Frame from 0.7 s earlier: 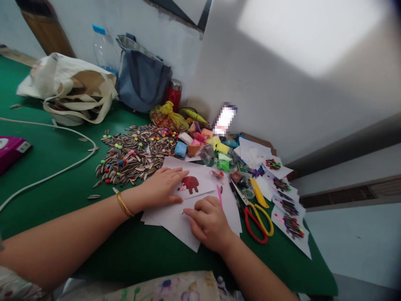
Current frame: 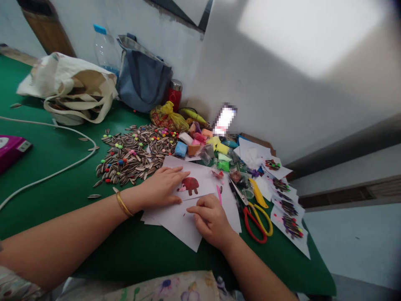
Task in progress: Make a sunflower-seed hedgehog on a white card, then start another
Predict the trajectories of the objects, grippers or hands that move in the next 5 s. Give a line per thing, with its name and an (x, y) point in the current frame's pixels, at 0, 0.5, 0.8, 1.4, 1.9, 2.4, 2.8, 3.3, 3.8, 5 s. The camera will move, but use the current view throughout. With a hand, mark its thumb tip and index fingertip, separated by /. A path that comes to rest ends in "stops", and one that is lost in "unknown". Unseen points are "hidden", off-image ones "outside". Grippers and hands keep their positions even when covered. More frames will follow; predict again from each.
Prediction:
tiny dark clay bit: (184, 215) (187, 211) (189, 209) (184, 191) (184, 191) hidden hidden hidden (185, 187) (185, 187)
left hand: (180, 200)/(191, 175) (181, 201)/(190, 174) (180, 201)/(191, 175) (179, 203)/(192, 176) (179, 202)/(193, 176) (178, 203)/(192, 176) (179, 203)/(192, 176) (178, 203)/(192, 176) (178, 202)/(192, 176) (178, 203)/(188, 190)
right hand: (197, 214)/(187, 211) (192, 220)/(184, 217) (199, 213)/(189, 209) (192, 194)/(182, 192) (190, 195)/(181, 192) (192, 196)/(183, 193) (189, 197)/(181, 194) (190, 197)/(182, 193) (192, 198)/(184, 194) (206, 188)/(199, 181)

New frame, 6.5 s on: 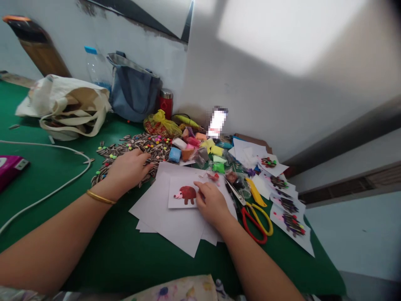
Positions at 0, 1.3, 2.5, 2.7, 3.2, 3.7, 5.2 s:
handful of sunflower seeds: (142, 163) hidden hidden (178, 211) (179, 212) (154, 177) hidden
striped sunflower seed: hidden hidden hidden hidden (185, 195) (200, 189) (183, 191)
right hand: (200, 194)/(193, 183) (198, 193)/(193, 183) (176, 226)/(169, 195) (203, 199)/(196, 180) (189, 199)/(186, 199) (205, 192)/(200, 189) (188, 187)/(186, 190)

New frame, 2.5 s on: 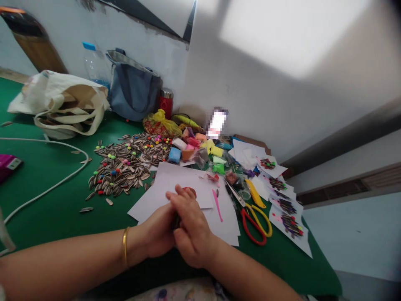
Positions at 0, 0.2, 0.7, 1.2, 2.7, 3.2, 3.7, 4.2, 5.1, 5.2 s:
white card with clay hedgehog: (195, 193) (195, 193) (195, 193) (195, 193) (181, 195) stops
handful of sunflower seeds: hidden (179, 213) (180, 214) (155, 178) hidden hidden hidden hidden hidden hidden
striped sunflower seed: hidden hidden (188, 198) (201, 191) (184, 193) stops
right hand: (177, 230)/(172, 197) (204, 202)/(198, 182) (190, 201)/(188, 201) (205, 193)/(201, 190) (189, 188)/(186, 191) (189, 190)/(188, 193) (188, 189)/(187, 191) (185, 191)/(186, 191) (187, 192)/(187, 191) (191, 189)/(188, 187)

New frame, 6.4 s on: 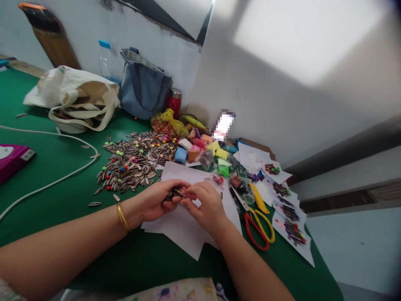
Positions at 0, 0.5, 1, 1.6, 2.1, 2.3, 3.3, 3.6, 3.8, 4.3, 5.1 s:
white card with clay hedgehog: (193, 184) (193, 184) (193, 184) (190, 196) (188, 198) (188, 198) stops
striped sunflower seed: (180, 193) (186, 192) (188, 189) (193, 190) (189, 192) (190, 192) (189, 193) (189, 193) (190, 192) hidden hidden
left hand: (184, 183)/(189, 186) (190, 185)/(189, 193) (188, 185)/(184, 195) (176, 198)/(179, 189) (177, 201)/(180, 193) (177, 201)/(180, 193) (180, 202)/(183, 197) (180, 202)/(184, 196) (182, 199)/(186, 191) (183, 173)/(192, 194) (190, 190)/(185, 199)
right hand: (184, 198)/(184, 193) (193, 193)/(189, 197) (193, 191)/(191, 193) (196, 189)/(194, 191) (193, 191)/(192, 194) (193, 191)/(192, 194) (191, 191)/(193, 194) (191, 192)/(193, 194) (194, 191)/(195, 191) (184, 199)/(180, 192) (193, 191)/(191, 189)

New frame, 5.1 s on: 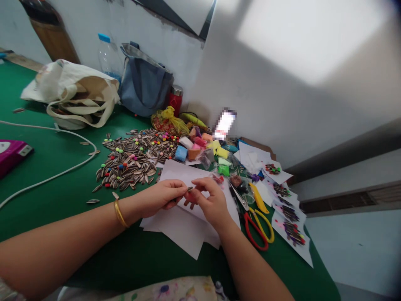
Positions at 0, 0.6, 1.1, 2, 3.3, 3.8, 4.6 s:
handful of sunflower seeds: (174, 200) hidden hidden (173, 200) (170, 188) stops
left hand: (190, 189)/(185, 198) (192, 192)/(188, 196) (188, 182)/(186, 193) (186, 177)/(188, 198) (183, 179)/(184, 181) (183, 179)/(184, 182) (182, 176)/(185, 182)
right hand: (193, 189)/(191, 187) (193, 190)/(192, 193) (193, 190)/(192, 193) (186, 197)/(182, 195) (193, 195)/(190, 197) (192, 194)/(189, 197) (195, 193)/(192, 192)

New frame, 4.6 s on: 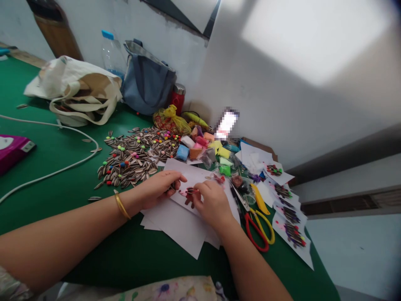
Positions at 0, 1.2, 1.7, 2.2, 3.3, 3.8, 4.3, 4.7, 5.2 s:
handful of sunflower seeds: (172, 186) (175, 202) hidden hidden hidden hidden hidden hidden hidden
left hand: (184, 175)/(186, 181) (191, 179)/(190, 201) (181, 185)/(184, 187) (178, 188)/(185, 185) (179, 192)/(189, 187) (179, 192)/(189, 187) (179, 192)/(189, 188) (179, 192)/(189, 188) (184, 174)/(189, 178)
right hand: (196, 193)/(193, 192) (194, 193)/(189, 191) (197, 194)/(193, 196) (199, 186)/(192, 185) (198, 187)/(190, 187) (198, 188)/(190, 188) (197, 188)/(190, 188) (198, 188)/(190, 187) (204, 184)/(196, 180)

